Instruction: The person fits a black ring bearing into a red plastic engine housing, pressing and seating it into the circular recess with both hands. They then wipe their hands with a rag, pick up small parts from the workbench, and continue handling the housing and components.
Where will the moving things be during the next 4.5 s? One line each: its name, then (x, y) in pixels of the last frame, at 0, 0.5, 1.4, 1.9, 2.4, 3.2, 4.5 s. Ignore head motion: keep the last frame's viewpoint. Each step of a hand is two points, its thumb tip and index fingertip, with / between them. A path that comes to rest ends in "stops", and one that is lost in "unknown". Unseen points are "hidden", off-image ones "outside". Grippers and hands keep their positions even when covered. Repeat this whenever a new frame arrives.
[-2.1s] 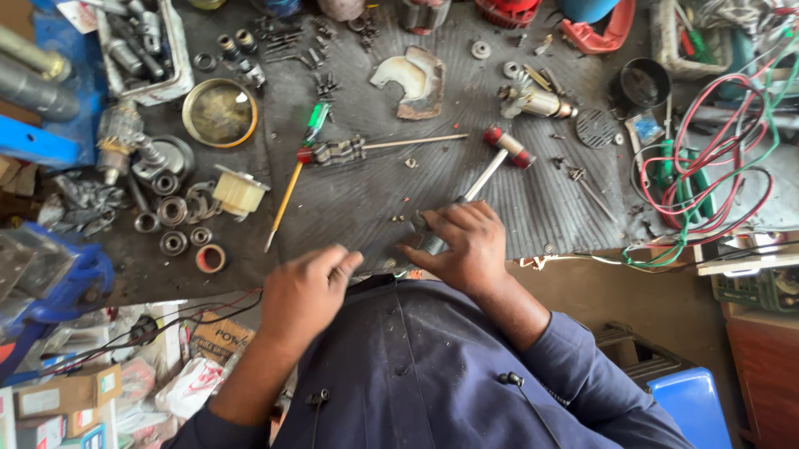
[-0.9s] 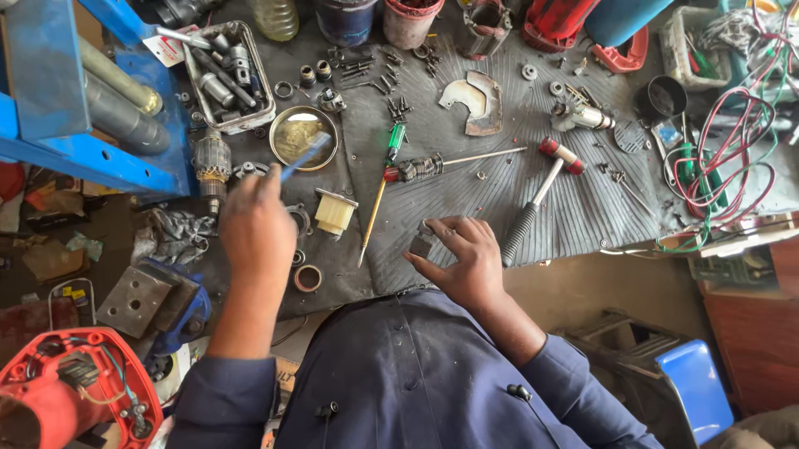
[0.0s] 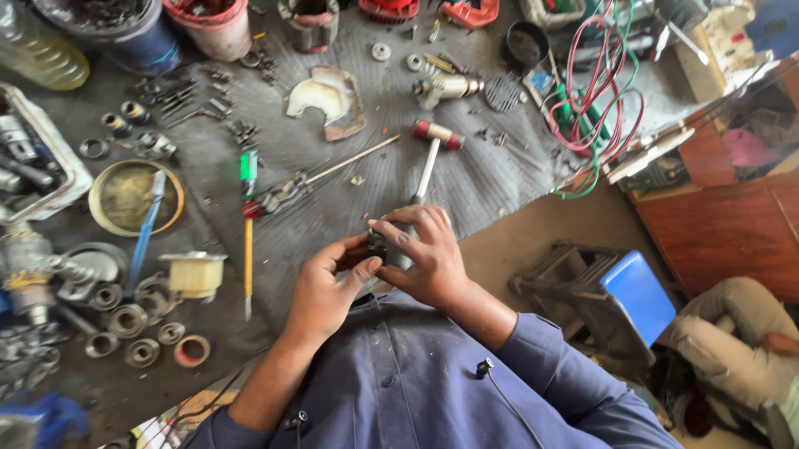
small black switch: (377, 244) (415, 205) (467, 206) hidden hidden hidden hidden
black and white patterned rag: outside outside (594, 79) (465, 280) (452, 350) (412, 344) (390, 363)
left hand: (377, 261)/(371, 236) (420, 217)/(403, 200) (479, 228)/(452, 198) (446, 294)/(447, 272) (417, 350)/(409, 310) (408, 372)/(395, 345) (377, 375)/(378, 352)
right hand: (377, 266)/(374, 221) (565, 9)/outside (687, 70)/(635, 51) (457, 305)/(458, 265) (449, 353)/(446, 336) (423, 357)/(413, 334) (420, 377)/(436, 376)

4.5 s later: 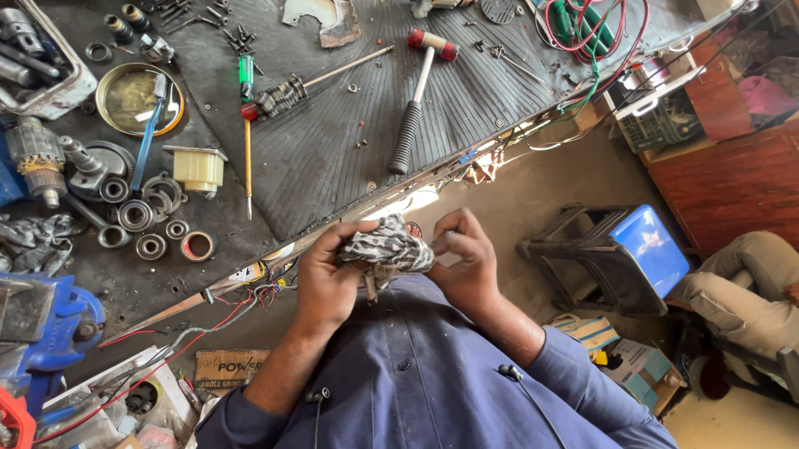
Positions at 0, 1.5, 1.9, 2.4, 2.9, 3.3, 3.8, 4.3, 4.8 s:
small black switch: hidden hidden hidden hidden hidden hidden (387, 176) (425, 154) (427, 150)
black and white patterned rag: (387, 247) (403, 247) (392, 279) (396, 240) (402, 240) (417, 230) (596, 74) outside outside
left hand: (374, 253)/(373, 229) (383, 265)/(401, 219) (389, 244)/(384, 228) (390, 250)/(373, 231) (398, 254)/(403, 247) (412, 256)/(416, 240) (373, 172)/(368, 160) (420, 162)/(412, 160) (416, 158)/(410, 155)
right hand: (417, 259)/(431, 254) (412, 263)/(421, 240) (396, 274)/(396, 250) (416, 252)/(412, 226) (408, 263)/(409, 236) (425, 251)/(422, 221) (606, 65)/(611, 56) (443, 168)/(426, 136) (438, 165)/(409, 138)

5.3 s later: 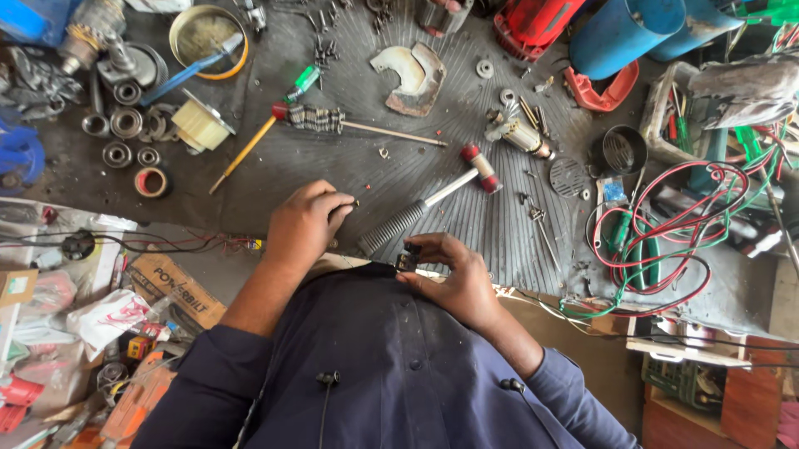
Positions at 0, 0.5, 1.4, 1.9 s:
small black switch: (408, 259) (375, 242) outside outside
left hand: (349, 209)/(347, 201) (332, 212)/(332, 208) outside/(7, 317) outside
right hand: (404, 278)/(415, 239) (369, 263)/(383, 238) outside outside

